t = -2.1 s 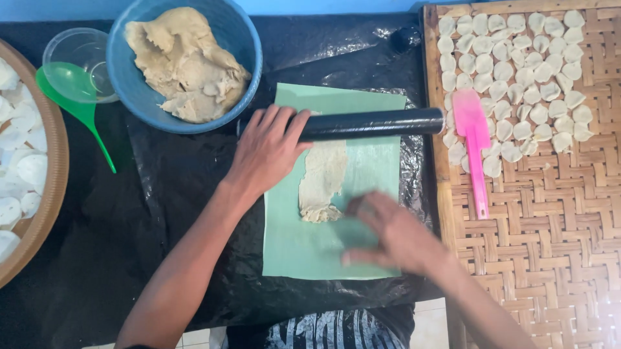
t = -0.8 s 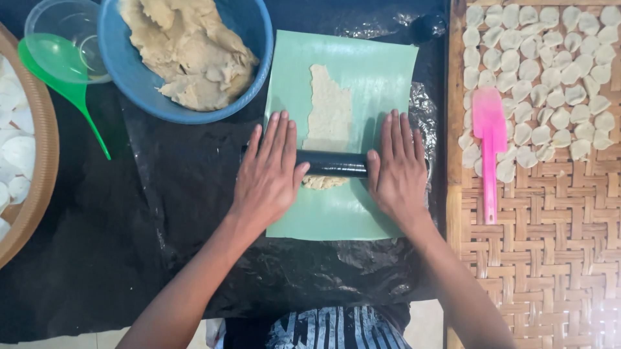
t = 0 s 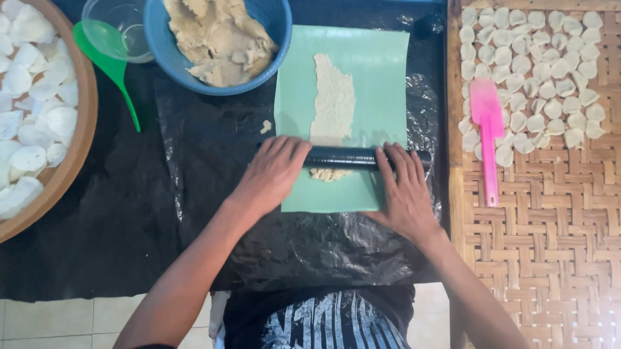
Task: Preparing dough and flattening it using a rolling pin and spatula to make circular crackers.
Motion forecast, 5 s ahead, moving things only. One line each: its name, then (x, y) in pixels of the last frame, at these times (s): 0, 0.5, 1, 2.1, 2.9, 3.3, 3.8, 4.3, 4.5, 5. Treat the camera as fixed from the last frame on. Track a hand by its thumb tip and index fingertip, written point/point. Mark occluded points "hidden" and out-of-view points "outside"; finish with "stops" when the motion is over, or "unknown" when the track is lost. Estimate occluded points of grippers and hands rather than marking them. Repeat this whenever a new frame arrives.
black rolling pin: (343, 158) (342, 152) (343, 166) (336, 150) (336, 155) (338, 134) (337, 164) (334, 183) (334, 174) (342, 136)
left hand: (289, 164)/(303, 146) (293, 163)/(308, 139) (309, 203)/(309, 167) (305, 164)/(305, 131) (302, 166)/(305, 137) (318, 105)/(303, 78) (313, 177)/(302, 139) (297, 194)/(298, 168) (290, 182)/(304, 162) (325, 117)/(313, 85)
right hand: (356, 210)/(382, 148) (375, 142)/(380, 123) (374, 178)/(389, 144) (366, 145)/(376, 114) (375, 158)/(377, 139) (361, 107)/(380, 74) (371, 172)/(386, 138) (371, 207)/(378, 179) (373, 172)/(380, 149) (364, 100)/(381, 76)

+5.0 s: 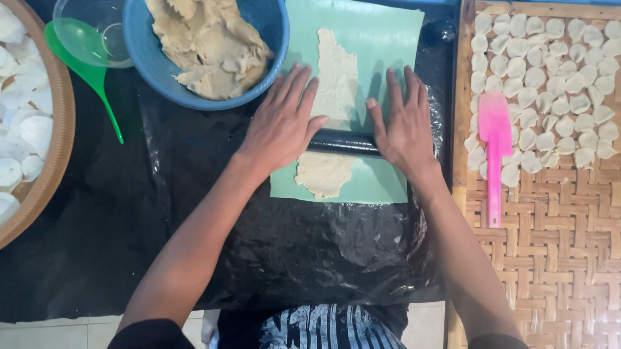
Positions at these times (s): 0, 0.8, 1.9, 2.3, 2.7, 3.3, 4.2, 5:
black rolling pin: (344, 142) (339, 162) (343, 128) (339, 156) (339, 178) (336, 211) (336, 183) (333, 231)
left hand: (327, 123)/(315, 86) (318, 159)/(302, 118) (316, 145)/(321, 111) (315, 135)/(300, 95) (309, 177)/(294, 138) (291, 242)/(294, 208) (315, 201)/(297, 155) (297, 249)/(282, 212)
right hand: (370, 103)/(390, 76) (368, 144)/(386, 109) (384, 83)/(387, 71) (362, 128)/(382, 91) (363, 170)/(383, 133) (361, 240)/(374, 206) (368, 174)/(378, 148) (371, 262)/(369, 234)

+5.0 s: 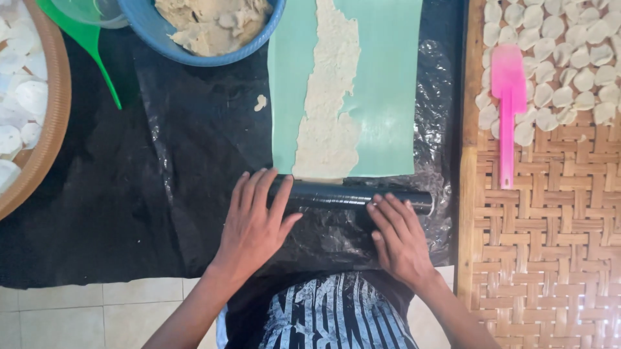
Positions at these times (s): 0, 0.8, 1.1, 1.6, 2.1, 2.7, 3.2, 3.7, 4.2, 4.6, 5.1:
black rolling pin: (338, 197) (272, 104) (279, 98) (290, 84) (285, 77) (292, 85) (284, 89) (278, 85) (271, 79) stops
pink spatula: (507, 107) (512, 109) (519, 113) (529, 106) (373, 188) (359, 185) (396, 203) (360, 200) (445, 177) (441, 184) (453, 177)
small dough scrap: hidden (327, 186) (327, 186) (327, 186) (327, 186) (327, 186) (327, 186) (313, 191) (393, 150) (378, 156) (383, 158)
left hand: (300, 214)/(286, 176) (281, 182)/(263, 174) (289, 180)/(269, 168) (290, 163)/(269, 155) (290, 160)/(268, 153) (285, 166)/(272, 156) (285, 168)/(271, 158) (285, 168)/(275, 156) stops
right hand: (376, 229)/(375, 201) (514, 143)/(531, 142) (507, 150)/(527, 152) (526, 159)/(531, 157) (420, 219)/(406, 190) (417, 218)/(381, 190) (439, 232)/(429, 217) (393, 224)/(388, 202) (471, 207)/(473, 186) (500, 208)/(471, 188) (503, 201)/(487, 184)

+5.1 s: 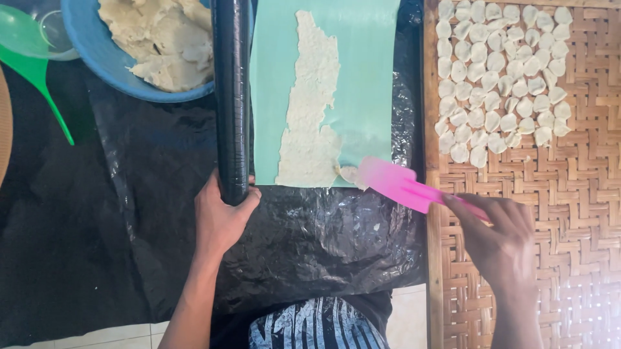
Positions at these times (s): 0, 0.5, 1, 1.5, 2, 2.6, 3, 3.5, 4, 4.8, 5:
black rolling pin: (231, 101) (232, 98) (231, 98) (232, 99) (227, 111) (316, 194) (312, 199) (319, 184) (322, 156) (311, 215) (306, 227)
pink spatula: (417, 190) (430, 194) (406, 190) (393, 182) (501, 153) (482, 151) stops
small dough scrap: (351, 174) (354, 175) (351, 173) (336, 165) (337, 183) hidden hidden hidden hidden hidden hidden
left hand: (257, 190)/(248, 175) (260, 188)/(247, 174) (260, 188)/(248, 175) (263, 186)/(248, 172) (255, 202)/(243, 192) (279, 216)/(270, 182) (287, 218)/(289, 187) (307, 182)/(288, 138) (313, 173)/(318, 138) (297, 237)/(313, 216) (288, 239)/(305, 217)
right hand: (463, 210)/(447, 195) (456, 223)/(457, 202) (436, 218)/(435, 202) (421, 214)/(418, 192) (482, 194)/(503, 180) (398, 201)/(407, 173) (357, 206)/(364, 173) (370, 172)/(374, 140) (401, 116)/(406, 99) (351, 229)/(372, 190) (358, 243)/(368, 210)

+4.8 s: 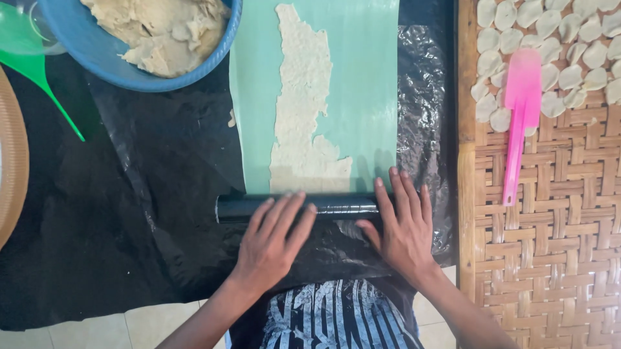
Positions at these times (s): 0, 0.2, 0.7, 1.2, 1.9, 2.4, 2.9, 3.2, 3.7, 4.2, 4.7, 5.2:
black rolling pin: (315, 207) (310, 219) (316, 195) (324, 147) (309, 186) (310, 127) (314, 109) (281, 104) (192, 175) (185, 177) (178, 188) (178, 188)
pink spatula: (519, 117) (519, 117) (519, 117) (519, 117) (519, 117) (519, 117) (519, 117) (519, 117) (519, 117) (507, 137) (522, 128) (244, 57)
light green sheet: (315, 92) (315, 92) (315, 92) (315, 92) (315, 92) (315, 92) (315, 92) (297, 105) (317, 109) (333, 131) stops
flattened dough strip: (301, 107) (301, 107) (301, 107) (301, 107) (301, 107) (301, 107) (301, 107) (291, 126) (306, 127) (319, 149) stops
left hand: (301, 230)/(316, 209) (291, 232)/(307, 210) (314, 210)/(301, 167) (328, 107)/(314, 54) (313, 201)/(314, 170) (333, 100)/(323, 42) (312, 135)/(306, 96) (263, 168)/(232, 139) (194, 216)/(165, 207) (191, 213)/(156, 203) (101, 139)/(21, 110) (15, 2)/(30, 12)
right hand: (360, 219)/(382, 177) (368, 233)/(377, 199) (363, 204)/(382, 163) (391, 111)/(418, 78) (368, 185)/(373, 163) (378, 86)/(398, 53) (441, 133)/(437, 116) (372, 195)/(385, 176) (387, 203)/(399, 191) (483, 181)/(480, 192) (516, 170)/(520, 173) (302, 98)/(294, 74)

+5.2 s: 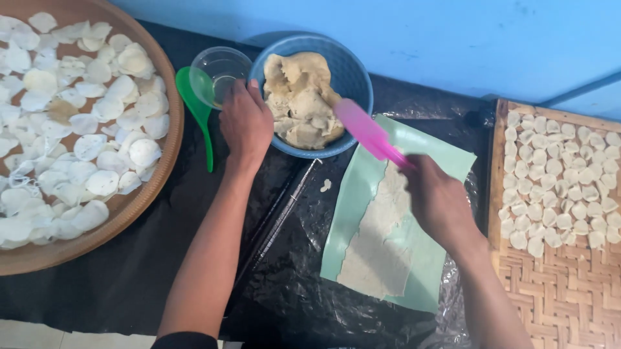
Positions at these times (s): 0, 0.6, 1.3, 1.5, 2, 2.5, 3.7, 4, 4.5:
black rolling pin: (275, 228) (275, 228) (275, 228) (275, 228) (275, 228) (275, 228) (275, 228) (275, 228) (306, 215)
pink spatula: (376, 142) (323, 98) (317, 103) (310, 103) (305, 106) (324, 97) (507, 261) (499, 251) (475, 246)
blue bowl of dough: (310, 95) (313, 90) (316, 89) (318, 88) (318, 87) (322, 84) (319, 89) (343, 106) (343, 106)
left hand: (254, 82)/(251, 87) (250, 74)/(255, 86) (256, 72)/(260, 83) (254, 69)/(257, 78) (252, 68)/(258, 79) (250, 63)/(261, 90) (257, 85)/(253, 91) (280, 195)/(257, 182) (305, 244)/(289, 210)
right hand: (409, 175)/(407, 160) (335, 97)/(339, 101) (309, 95)/(314, 96) (300, 93)/(306, 104) (299, 101)/(311, 123) (317, 87)/(327, 108) (479, 283)/(477, 260) (456, 260)/(477, 260) (445, 249)/(456, 248)

